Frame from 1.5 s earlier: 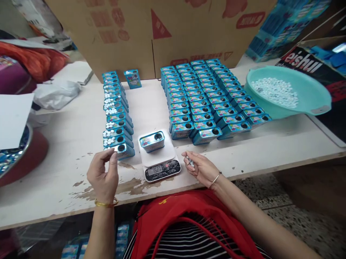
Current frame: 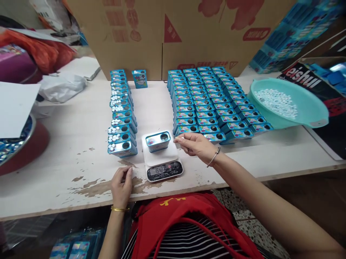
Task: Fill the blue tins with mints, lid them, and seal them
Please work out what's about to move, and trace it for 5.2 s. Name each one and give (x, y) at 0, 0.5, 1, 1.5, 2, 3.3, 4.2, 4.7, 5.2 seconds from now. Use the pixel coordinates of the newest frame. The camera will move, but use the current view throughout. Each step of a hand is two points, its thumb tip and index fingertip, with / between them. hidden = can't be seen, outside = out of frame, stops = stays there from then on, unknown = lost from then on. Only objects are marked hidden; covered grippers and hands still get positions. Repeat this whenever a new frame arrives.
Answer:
blue mint tin: (158, 141) (158, 141) (172, 135) (190, 137) stops
blue mint tin: (140, 78) (140, 78) (140, 78) (140, 78) hidden (162, 140) stops
handful of white mints: hidden hidden hidden hidden hidden (206, 178) (175, 158) (165, 159) (206, 170)
left hand: (132, 170)/(132, 169) (131, 170)/(132, 169) (177, 139)/(178, 128) (185, 115)/(184, 102) unknown
right hand: (176, 139)/(175, 143) (158, 135)/(157, 130) (191, 164)/(189, 170) (199, 159)/(194, 168) (194, 153)/(194, 162) (202, 177)/(201, 174) (169, 148)/(169, 153) (162, 147)/(159, 152) (200, 164)/(198, 159)

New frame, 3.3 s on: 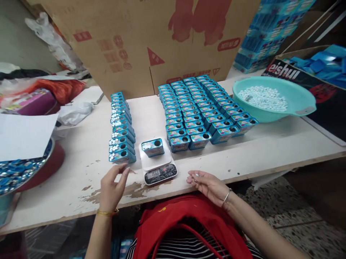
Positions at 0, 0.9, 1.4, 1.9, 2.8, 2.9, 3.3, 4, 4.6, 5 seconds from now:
blue mint tin: (152, 147) (152, 147) (152, 147) (152, 147) (152, 147) (152, 147) (152, 147) (152, 147) (152, 147) (147, 126)
handful of white mints: (195, 176) (162, 160) (156, 162) (195, 169) (177, 151) (175, 148) (180, 153) (184, 153) (202, 171) (200, 170)
left hand: (130, 169)/(129, 165) (146, 152)/(148, 146) (152, 150)/(151, 152) (124, 147)/(125, 145) (136, 152)/(137, 150) (135, 153)/(136, 151) (132, 154)/(134, 153) (132, 155)/(133, 154) (149, 148)/(148, 140) (146, 129)/(148, 124)
right hand: (191, 176)/(191, 174) (157, 152)/(157, 156) (154, 153)/(150, 156) (189, 164)/(188, 160) (160, 140)/(160, 139) (167, 143)/(166, 141) (171, 144)/(171, 148) (172, 141)/(169, 145) (195, 162)/(193, 165) (193, 157)/(190, 164)

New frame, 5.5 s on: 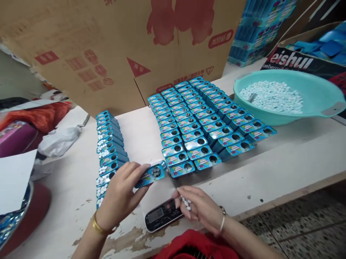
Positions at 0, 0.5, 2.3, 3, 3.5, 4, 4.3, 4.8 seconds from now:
blue mint tin: (150, 175) (146, 188) (137, 106) (139, 109) stops
blue mint tin: hidden hidden hidden (115, 203) (137, 194) (148, 187) stops
handful of white mints: (187, 204) (170, 205) hidden (209, 215) (211, 218) (213, 216) (209, 223) hidden
left hand: (147, 185)/(151, 170) (143, 203)/(149, 187) (135, 107)/(135, 100) (119, 208)/(117, 197) (134, 207)/(132, 207) (135, 203)/(131, 196) (129, 221)/(127, 214) (131, 218)/(131, 211)
right hand: (179, 189)/(176, 199) (162, 188)/(160, 196) unknown

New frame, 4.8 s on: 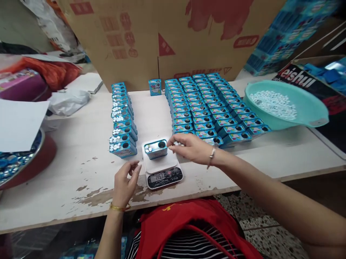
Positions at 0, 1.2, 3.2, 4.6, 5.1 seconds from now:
left hand: (140, 167)/(139, 164) (135, 167)/(135, 164) (141, 181)/(143, 179) stops
right hand: (170, 148)/(168, 150) (209, 125)/(211, 122) (219, 103)/(218, 103) (162, 137)/(163, 140) (163, 140)/(165, 144)

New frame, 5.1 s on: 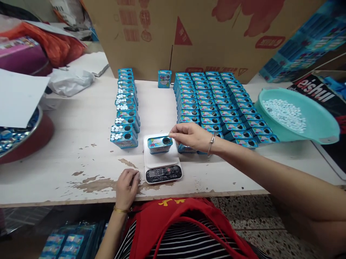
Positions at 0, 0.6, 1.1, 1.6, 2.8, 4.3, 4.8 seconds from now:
blue mint tin: (160, 144) (160, 144) (160, 144) (163, 141) (166, 147) (165, 81) (165, 81)
left hand: (138, 175)/(140, 174) (139, 174)/(140, 173) (137, 170)/(137, 165) (168, 149)/(167, 135) (165, 150)/(170, 140) (159, 84)/(159, 79) (127, 143)/(129, 139)
right hand: (169, 136)/(171, 140) (167, 132)/(157, 127) (215, 161)/(214, 165) (211, 170)/(208, 169) (182, 148)/(175, 150) (191, 165)/(186, 171) (192, 168)/(188, 172)

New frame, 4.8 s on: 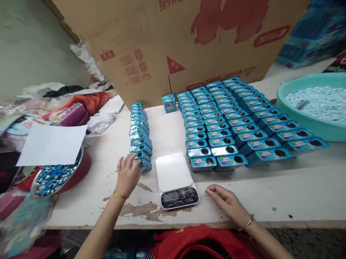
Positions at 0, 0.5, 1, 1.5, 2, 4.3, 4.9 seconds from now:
blue mint tin: (142, 164) (169, 166) stops
left hand: (142, 169)/(143, 165) (172, 169)/(166, 169) (149, 174)/(146, 168) (150, 190)/(149, 183) (167, 184)/(161, 166) (154, 195)/(151, 185) (154, 198)/(151, 189)
right hand: (209, 192)/(206, 196) (209, 191)/(207, 191) (213, 206)/(217, 212) (198, 185)/(199, 187) (174, 162)/(170, 158) (264, 102)/(263, 110) (176, 164)/(170, 161)

